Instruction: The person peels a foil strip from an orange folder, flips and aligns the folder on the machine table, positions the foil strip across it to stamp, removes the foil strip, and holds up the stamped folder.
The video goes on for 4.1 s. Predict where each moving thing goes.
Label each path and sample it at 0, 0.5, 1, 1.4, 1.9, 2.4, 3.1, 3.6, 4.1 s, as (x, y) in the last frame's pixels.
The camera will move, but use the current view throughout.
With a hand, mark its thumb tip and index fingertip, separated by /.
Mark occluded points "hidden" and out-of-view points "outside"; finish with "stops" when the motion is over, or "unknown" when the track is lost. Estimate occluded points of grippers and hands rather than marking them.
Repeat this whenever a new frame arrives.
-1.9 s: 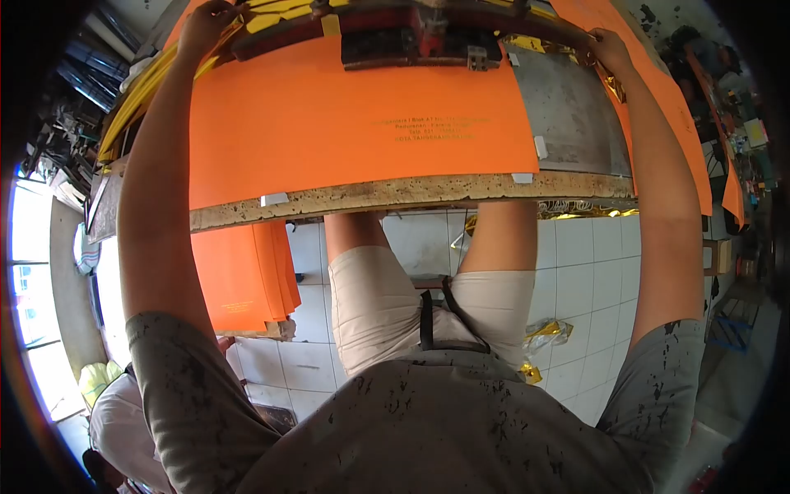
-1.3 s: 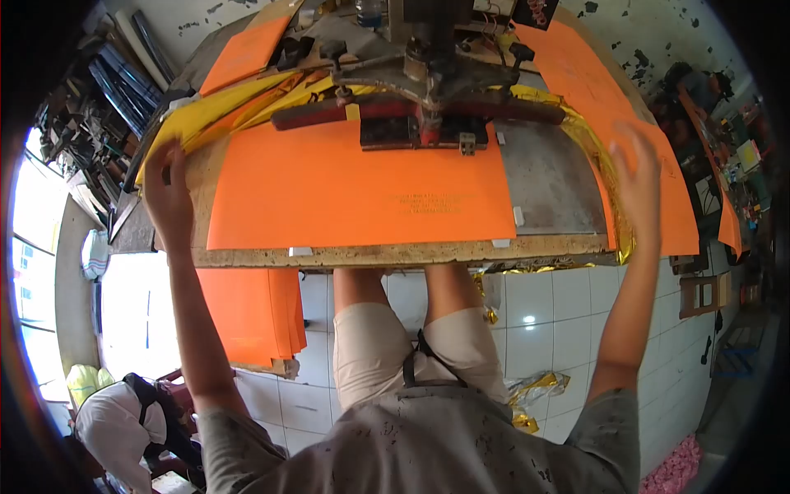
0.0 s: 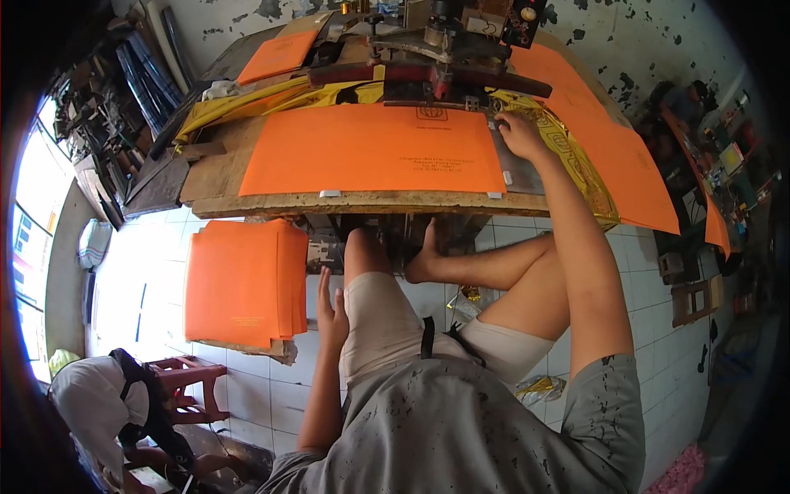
gold foil strip: (358, 94) (363, 96) (432, 119) (417, 158) (427, 172) (429, 181) (374, 319) (359, 302) (352, 321)
left hand: (338, 291)/(328, 270) (359, 312)/(360, 301) (390, 298)/(393, 286) (454, 270)/(450, 231) (458, 223)/(471, 202) (478, 244)/(497, 223) (401, 363)/(414, 307) (328, 304)/(324, 267) (258, 291)/(260, 262)
right hand: (501, 126)/(498, 119) (498, 122)/(495, 114) (503, 153)/(499, 148) (496, 233)/(492, 219) (499, 289)/(493, 264) (542, 281)/(568, 197) (544, 343)/(534, 302) (557, 316)/(547, 282) (542, 347)/(511, 317)

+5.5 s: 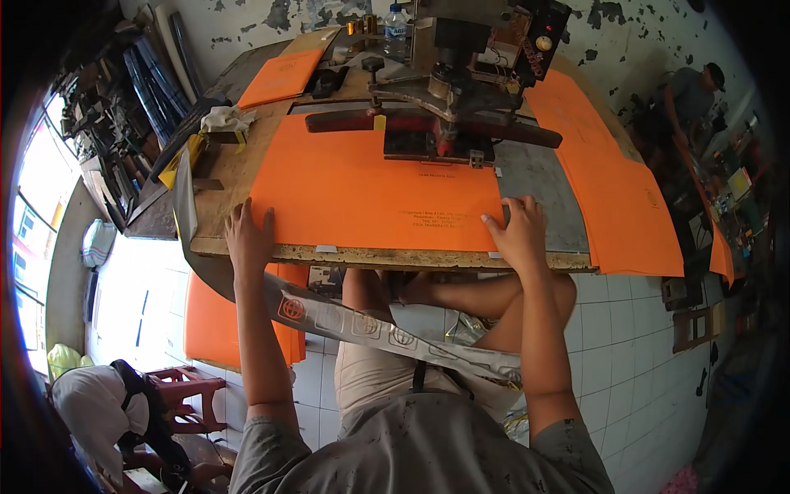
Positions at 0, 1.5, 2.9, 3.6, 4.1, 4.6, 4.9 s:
orange folder with gold emblem: (377, 191) (399, 227) (612, 197) (581, 163) (581, 163) (581, 163) hidden
orange folder with gold text: (222, 324) (222, 324) (222, 324) (225, 321) (207, 319) (251, 387) (257, 379)
left hand: (268, 212)/(246, 200) (244, 323)/(232, 279) (310, 357)/(312, 357) (269, 326)/(261, 322) (217, 354)/(225, 352) (254, 411)/(259, 392) (235, 406)/(241, 383)
right hand: (487, 218)/(506, 202) (515, 292)/(518, 261) (618, 217)/(622, 200) (512, 259)/(523, 232) (321, 365)/(311, 338) (260, 425)/(240, 406) (296, 457)/(261, 438)

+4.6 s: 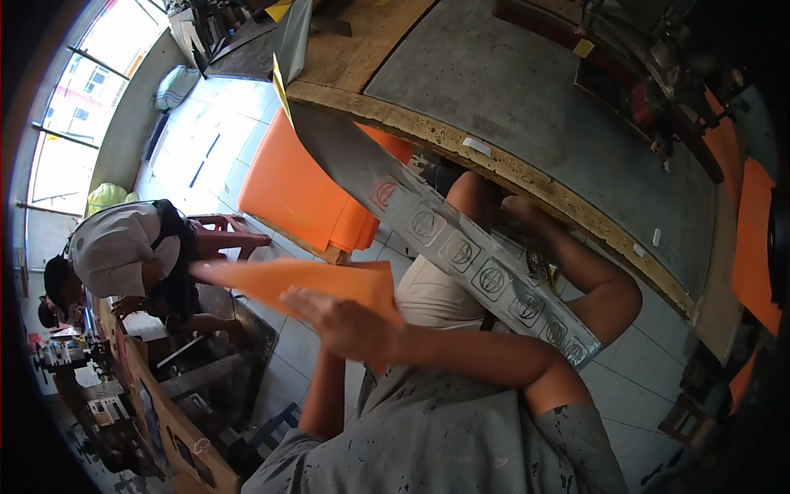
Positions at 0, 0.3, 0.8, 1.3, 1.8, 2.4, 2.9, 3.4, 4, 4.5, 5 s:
orange folder with gold text: (309, 282) (320, 276) (322, 282) (341, 277) (336, 283) (330, 272) (336, 266) (279, 292) (349, 288) (390, 253) (488, 156)
left hand: (297, 302)/(312, 280) (279, 293)/(295, 267) (282, 270)/(300, 239) (308, 272)/(327, 238) (291, 286)/(308, 247) (273, 301)/(294, 252) (278, 325)/(311, 270) (260, 276)/(268, 248) (243, 236)/(254, 218) (239, 220)/(251, 209) (230, 71)/(248, 61)
right hand: (302, 329)/(286, 299) (327, 374)/(296, 340) (335, 270)/(330, 217) (322, 286)/(327, 222) (333, 301)/(328, 247) (314, 360)/(290, 299) (305, 324)/(291, 250) (330, 326)/(287, 302) (462, 348)/(442, 300) (546, 242)/(534, 206) (663, 155)/(659, 126)

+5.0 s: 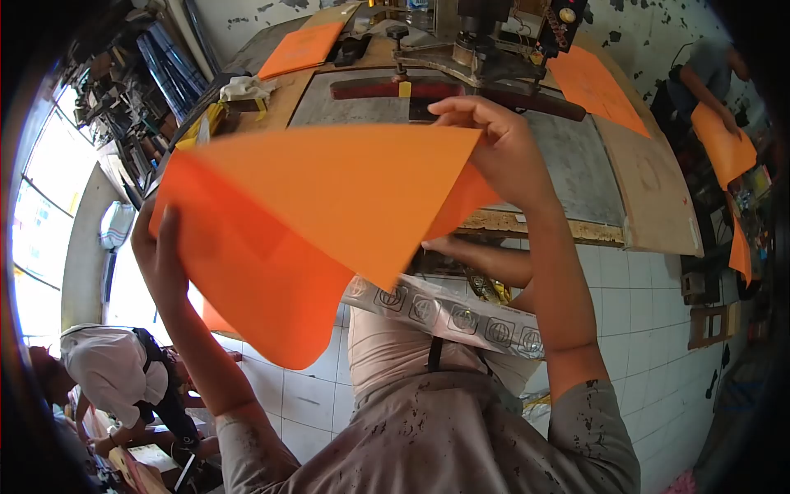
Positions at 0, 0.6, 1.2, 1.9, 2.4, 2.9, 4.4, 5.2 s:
orange folder with gold text: (327, 210) (412, 154) (439, 120) (434, 129) (431, 132) (431, 135) (404, 160) (416, 150)
left hand: (166, 206)/(175, 197) (249, 134)/(246, 109) (246, 52)/(241, 50) (250, 58)/(246, 54) (251, 62)/(245, 59) (253, 68)/(243, 65) (304, 74)/(291, 74) (322, 173)/(321, 157)
right hand: (444, 136)/(435, 119) (624, 72)/(604, 63) (638, 89)/(623, 82) (623, 94)/(609, 87) (613, 96)/(599, 90) (609, 103)/(597, 98) (518, 115)/(517, 109) (541, 195)/(535, 174)

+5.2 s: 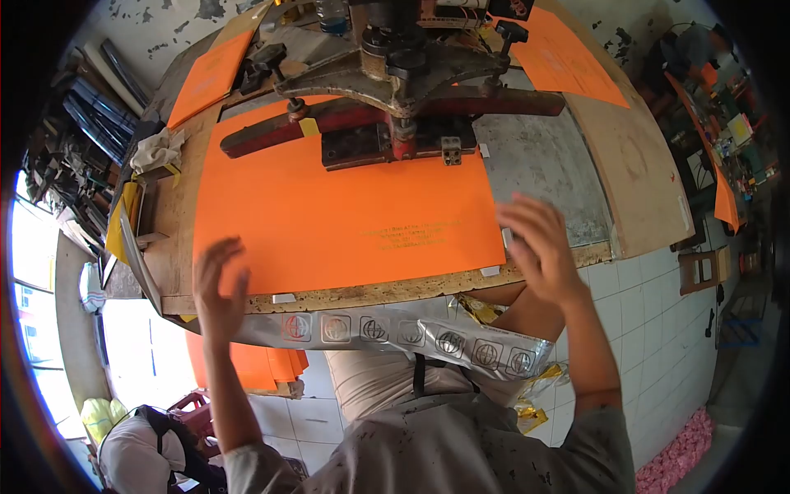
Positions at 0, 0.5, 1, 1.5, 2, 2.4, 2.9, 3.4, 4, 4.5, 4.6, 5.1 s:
left hand: (244, 269)/(237, 248) (275, 293)/(268, 276) (274, 293)/(269, 276) (278, 292)/(270, 278) (279, 292)/(273, 280) stops
right hand: (513, 246)/(503, 218) (503, 280)/(499, 260) (498, 281)/(498, 261) (497, 276)/(498, 255) (502, 277)/(503, 250) (498, 273)/(500, 252) stops

